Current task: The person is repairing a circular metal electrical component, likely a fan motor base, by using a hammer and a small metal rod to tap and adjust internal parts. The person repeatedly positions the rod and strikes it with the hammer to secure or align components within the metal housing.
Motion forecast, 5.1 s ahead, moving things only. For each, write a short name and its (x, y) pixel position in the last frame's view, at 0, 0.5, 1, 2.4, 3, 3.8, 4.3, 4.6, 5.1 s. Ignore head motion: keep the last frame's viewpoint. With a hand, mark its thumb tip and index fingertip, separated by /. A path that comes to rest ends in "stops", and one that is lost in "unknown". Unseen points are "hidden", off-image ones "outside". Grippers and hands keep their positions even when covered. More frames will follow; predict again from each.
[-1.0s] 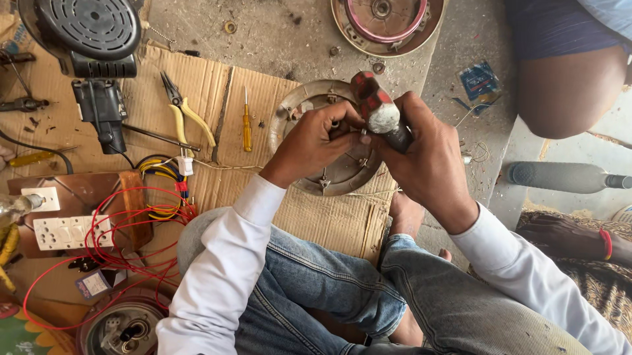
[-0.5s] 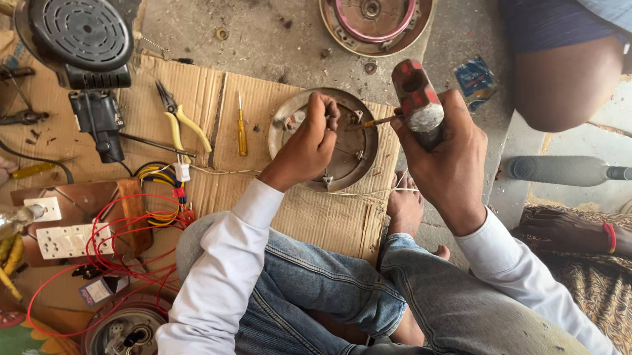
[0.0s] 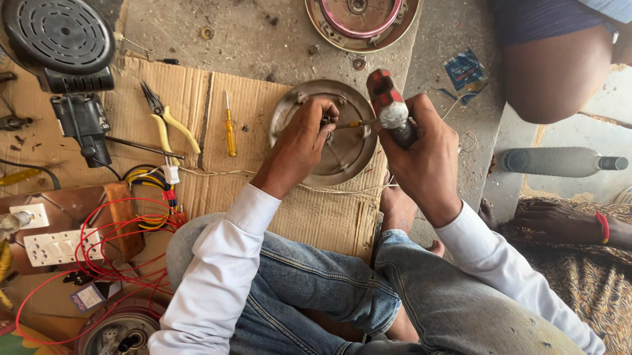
red-headed hammer with dark handle: (394, 116) (384, 114) (386, 110) (436, 139) (379, 156) (372, 160) stops
small yellow screwdriver: (354, 124) (350, 122) (358, 121) (454, 34) (454, 34) (454, 34) (454, 34) (454, 34) (477, 62)
round metal fan motor cover with shaft: (324, 132) (322, 128) (323, 129) (280, 128) (285, 130) (290, 137) (296, 143) stops
left hand: (334, 126)/(331, 112) (337, 130)/(333, 115) (368, 136)/(361, 116) (295, 113)/(297, 102) (290, 123)/(293, 114) (300, 129)/(292, 114) (303, 148)/(295, 128) (296, 153)/(298, 130) (295, 150)/(295, 131)
right hand: (377, 126)/(402, 117) (374, 126)/(393, 115) (372, 119)/(394, 110) (411, 127)/(426, 103) (380, 142)/(383, 116) (493, 81)/(496, 76) (482, 82)/(495, 73) (495, 68)/(490, 70) (491, 73)/(479, 66)

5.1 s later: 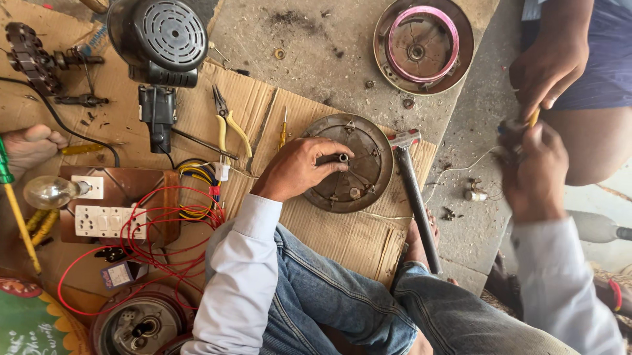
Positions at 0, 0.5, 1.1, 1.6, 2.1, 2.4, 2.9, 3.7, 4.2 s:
red-headed hammer with dark handle: (412, 187) (412, 187) (412, 187) (412, 187) (412, 187) (412, 187) (412, 187) (417, 190) (459, 176)
small yellow screwdriver: (533, 117) (422, 156) (393, 156) (396, 157) (376, 152) (379, 152) (383, 156) (378, 148) (377, 144)
left hand: (346, 170)/(349, 154) (348, 164)/(338, 149) (351, 168)/(348, 151) (347, 167)/(347, 150) (350, 166)/(351, 152) (353, 164)/(352, 152) (379, 161)/(376, 146) (377, 146)/(371, 142) (374, 148)/(369, 140)
right hand: (531, 128)/(520, 121) (404, 177)/(400, 164) (401, 152)/(393, 144) (392, 170)/(392, 149) (387, 153)/(392, 145) (385, 151)/(390, 146) (387, 149)/(386, 126) (412, 197)/(424, 167) (465, 205)/(480, 161)

